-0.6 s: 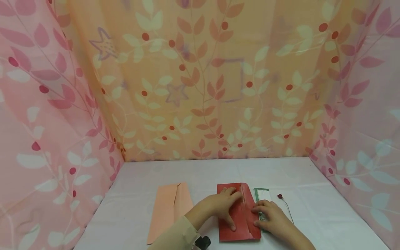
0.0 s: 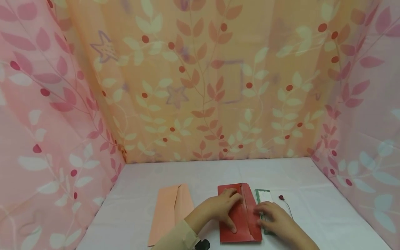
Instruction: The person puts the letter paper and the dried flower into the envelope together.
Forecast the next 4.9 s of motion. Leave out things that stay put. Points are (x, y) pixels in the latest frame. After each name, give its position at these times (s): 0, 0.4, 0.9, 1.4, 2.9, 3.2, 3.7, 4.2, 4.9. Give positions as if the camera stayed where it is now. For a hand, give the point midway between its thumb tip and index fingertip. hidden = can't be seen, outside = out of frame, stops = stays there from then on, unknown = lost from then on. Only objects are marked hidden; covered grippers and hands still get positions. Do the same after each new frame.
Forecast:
green-bordered folded letter paper: (264, 199) (264, 199) (264, 199) (266, 209) (275, 209) (276, 206) (267, 199) (259, 203) (253, 205)
right hand: (254, 216) (264, 209) (270, 211) (272, 218) (280, 216) (281, 209) (275, 205) (267, 210) (261, 212)

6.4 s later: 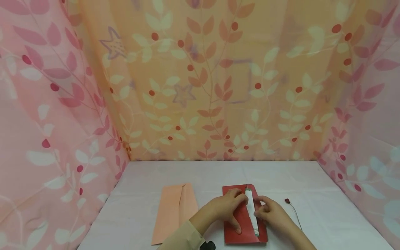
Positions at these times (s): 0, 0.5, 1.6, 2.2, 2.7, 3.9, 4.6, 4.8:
right hand: (253, 208) (250, 209) (247, 209) (252, 217) (263, 214) (293, 211) stops

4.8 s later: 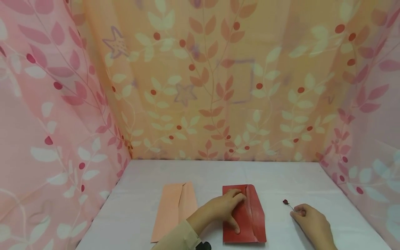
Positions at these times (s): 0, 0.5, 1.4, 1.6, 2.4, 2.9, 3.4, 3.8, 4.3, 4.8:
dried red flower with stem: (294, 210) (294, 208) (282, 205) (278, 205) (262, 207) (253, 207) hidden hidden hidden hidden
right hand: (293, 213) (294, 210) (282, 208) (277, 208) (261, 210) (251, 210) (245, 210) (245, 215) (243, 217) (244, 211)

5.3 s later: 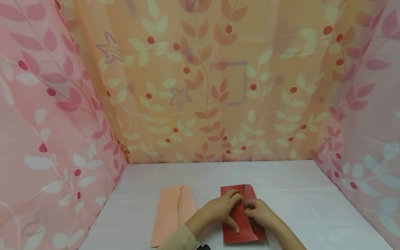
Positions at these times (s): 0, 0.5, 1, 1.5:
right hand: (242, 213) (243, 211) (243, 210) (251, 211)

